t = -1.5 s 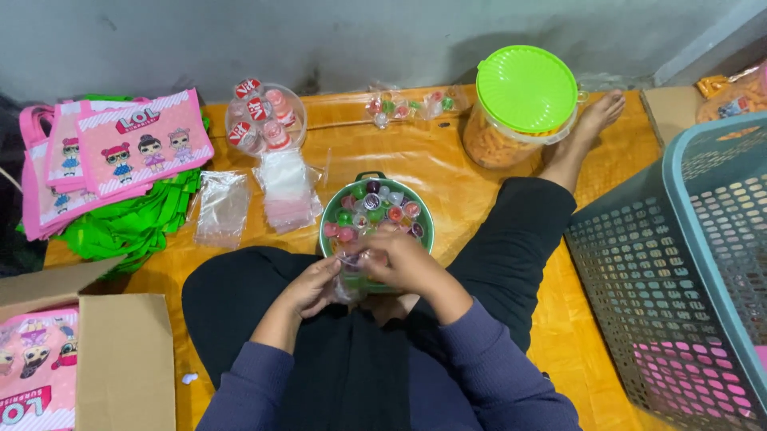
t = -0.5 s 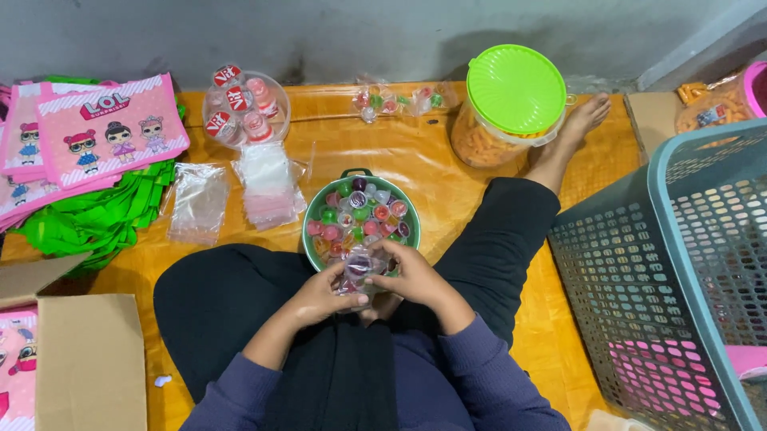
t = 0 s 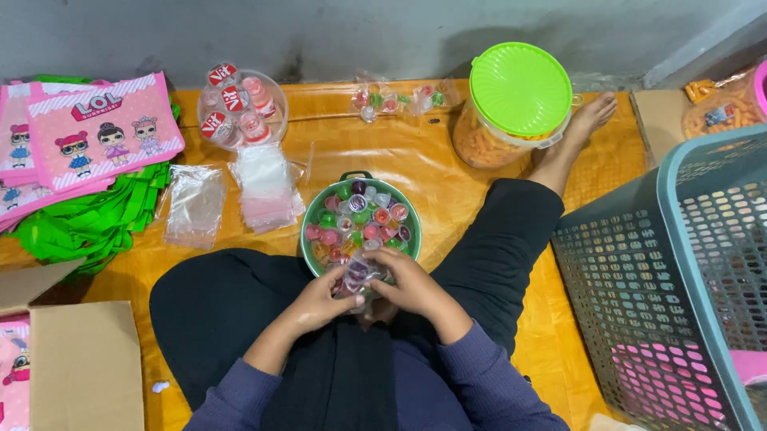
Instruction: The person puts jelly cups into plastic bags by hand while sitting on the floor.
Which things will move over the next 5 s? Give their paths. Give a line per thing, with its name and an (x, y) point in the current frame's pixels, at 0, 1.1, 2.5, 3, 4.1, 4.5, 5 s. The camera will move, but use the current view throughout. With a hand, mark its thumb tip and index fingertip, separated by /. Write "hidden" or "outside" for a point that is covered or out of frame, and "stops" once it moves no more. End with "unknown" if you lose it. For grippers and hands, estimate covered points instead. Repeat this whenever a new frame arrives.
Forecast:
clear plastic bag for jelly cups: (357, 278) (356, 269) (352, 274) (350, 272) (356, 283) (404, 151) (398, 72)
left hand: (363, 306)/(360, 268) (357, 275)/(359, 265) (348, 262)/(348, 255) (339, 260)/(341, 256) (338, 267)/(339, 262) (278, 185)/(268, 181) (260, 185)/(263, 184)
right hand: (373, 284)/(360, 258) (378, 273)/(379, 241) (372, 272)/(372, 261) (373, 272)/(372, 266) (380, 280)/(387, 279) (420, 142)/(421, 139) (404, 232)/(399, 221)

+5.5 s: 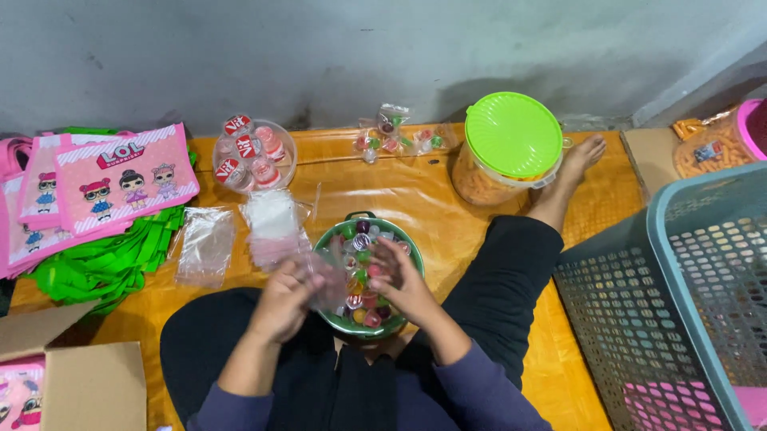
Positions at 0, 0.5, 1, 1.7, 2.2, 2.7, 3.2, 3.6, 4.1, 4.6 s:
clear plastic bag for jelly cups: (319, 278) (369, 307) (371, 316) (370, 313) (366, 327) (356, 354) (314, 314) (318, 298) (325, 305) (313, 305)
left hand: (319, 279)/(312, 261) (334, 309)/(339, 296) (361, 328)/(369, 304) (351, 321)/(344, 305) (331, 332)/(328, 327) (366, 386)/(374, 338) (342, 305)/(328, 282) (341, 310)/(320, 276) (335, 318)/(325, 281) (329, 298)/(318, 275)
right hand: (367, 282)/(379, 236) (398, 297)/(402, 289) (375, 328)/(380, 308) (419, 287)/(418, 284) (401, 327)/(405, 319) (375, 377)/(358, 373) (392, 285)/(382, 272) (380, 277)/(379, 275) (346, 301)/(337, 279) (372, 301)/(368, 296)

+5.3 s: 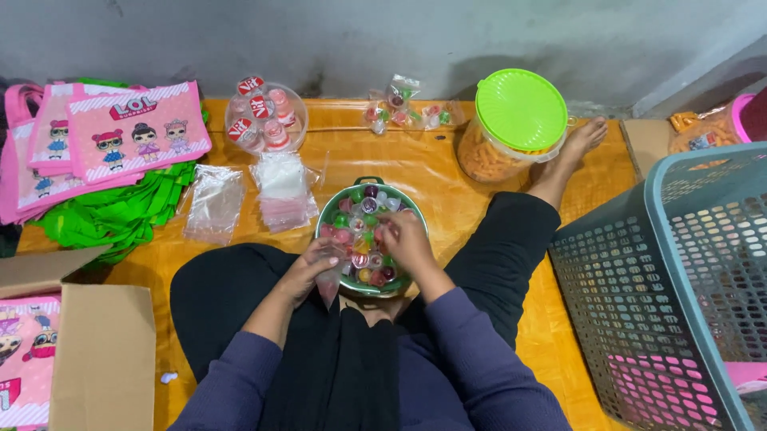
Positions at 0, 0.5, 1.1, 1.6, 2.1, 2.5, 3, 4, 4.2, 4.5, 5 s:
clear plastic bag for jelly cups: (328, 275) (327, 275) (333, 279) (335, 280) (343, 298) (361, 273) (375, 285) (370, 286) stops
red jelly cup: (328, 285) (329, 289) (333, 294) (335, 296) (343, 315) hidden hidden hidden hidden hidden hidden
orange jelly cup: hidden (363, 237) (339, 279) (339, 283) (355, 305) hidden hidden hidden hidden hidden hidden
green jelly cup: hidden hidden (375, 242) (358, 231) (346, 292) (357, 270) (369, 279) hidden hidden hidden hidden
left hand: (338, 261)/(338, 240) (337, 261)/(338, 238) (343, 264)/(343, 241) (350, 276)/(349, 245) (345, 277)/(360, 253) (377, 292)/(372, 267) (371, 305)/(376, 263) (365, 272)/(374, 268) (367, 270)/(372, 263) (364, 268)/(366, 266) (370, 273)/(375, 271)
right hand: (383, 230)/(377, 218) (362, 233)/(359, 225) (384, 254)/(372, 235) (347, 246)/(352, 222) (365, 287)/(353, 274) (385, 271)/(380, 265) (398, 299)/(398, 287) (400, 281)/(396, 275) (399, 280)/(397, 273) (394, 283)/(393, 266) (383, 278)/(384, 273)

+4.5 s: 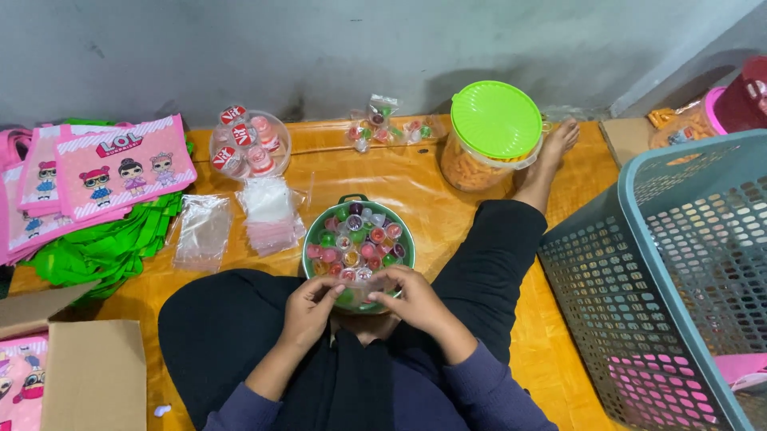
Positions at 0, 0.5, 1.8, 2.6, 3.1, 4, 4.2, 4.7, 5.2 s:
clear plastic bag for jelly cups: (357, 293) (353, 298) (399, 129) stops
clear plastic bag for jelly cups: hidden hidden (260, 211) (343, 287) (336, 289) (364, 307) (364, 305) (357, 285) (341, 280)
left hand: (343, 287)/(345, 284) (349, 291)/(353, 289) (265, 233)/(265, 226) (317, 286)/(326, 287) (307, 274)/(313, 285) (338, 290)/(341, 304) (335, 289)/(340, 301) (361, 312)/(352, 274) (354, 311)/(350, 286)
right hand: (373, 300)/(371, 283) (361, 295)/(362, 290) (396, 187)/(399, 176) (361, 286)/(371, 285) (426, 263)/(422, 263) (390, 303)/(402, 300) (444, 261)/(392, 281) (393, 281)/(393, 284) (414, 266)/(391, 271)

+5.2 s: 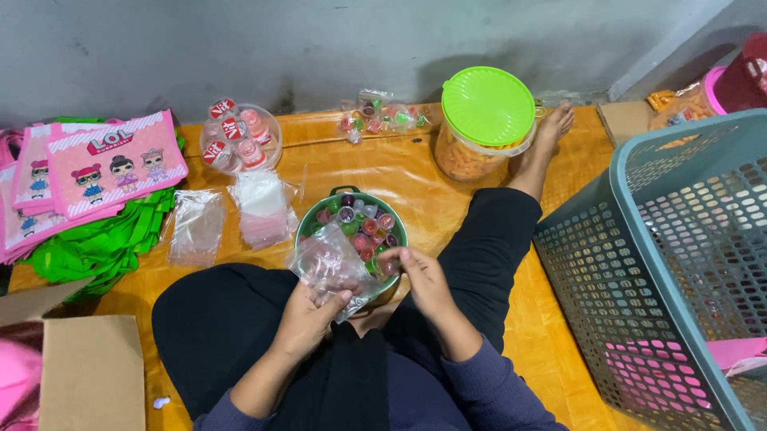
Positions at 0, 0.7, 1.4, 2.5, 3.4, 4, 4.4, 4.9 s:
clear plastic bag for jelly cups: (332, 268) (355, 265) (365, 297) (368, 307) (367, 304) (364, 312) (352, 308) (332, 301)
left hand: (345, 298)/(341, 273) (343, 285)/(339, 281) (338, 297)/(353, 282) (342, 306)/(331, 274) (339, 315)/(346, 287) (327, 323)/(333, 288) (308, 322)/(318, 286) (284, 318)/(292, 281)
right hand: (403, 252)/(381, 258) (376, 242)/(392, 230) (388, 312)/(382, 318) (385, 332)/(388, 336) (389, 332)/(370, 325) (399, 353)/(363, 331) (406, 357)/(368, 335) (418, 346)/(383, 326)

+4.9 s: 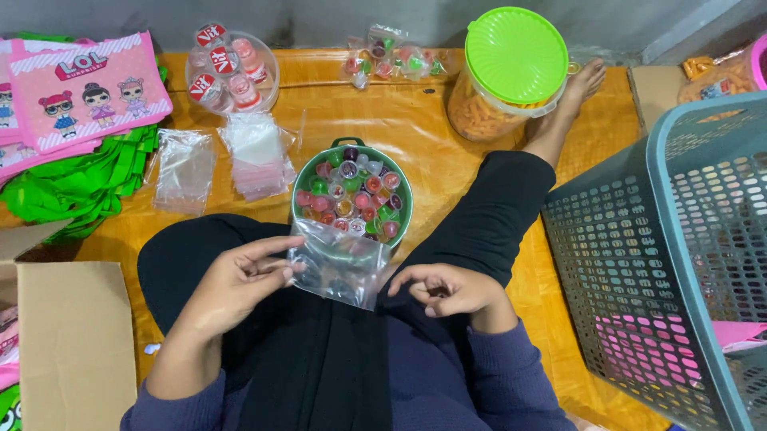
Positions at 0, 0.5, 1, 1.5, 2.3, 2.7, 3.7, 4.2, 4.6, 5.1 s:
clear plastic bag for jelly cups: (339, 263) (298, 242) (293, 239) (308, 243) (337, 267) (332, 279) (273, 212) (301, 210) (335, 212) (280, 211)
pink jelly cup: hidden hidden hidden hidden hidden hidden (305, 194) (333, 186) (326, 202) (315, 228)
whitish clear jelly cup: hidden hidden hidden hidden hidden hidden hidden (353, 187) (332, 215) (289, 208)
left hand: (288, 278)/(296, 239) (253, 262)/(254, 222) (250, 259)/(251, 221) (266, 260)/(267, 224) (301, 271)/(308, 253) (355, 321)/(348, 255) (295, 205)/(273, 190) (322, 223)/(301, 185) (359, 231)/(347, 186) (242, 194)/(273, 148)
right hand: (428, 316)/(392, 293) (400, 259)/(387, 265) (430, 242)/(386, 247) (390, 252)/(381, 234) (369, 287)/(345, 264) (343, 292)/(334, 291) (324, 198)/(309, 187) (333, 199)/(335, 173) (345, 223)/(335, 177) (389, 216)/(386, 188)

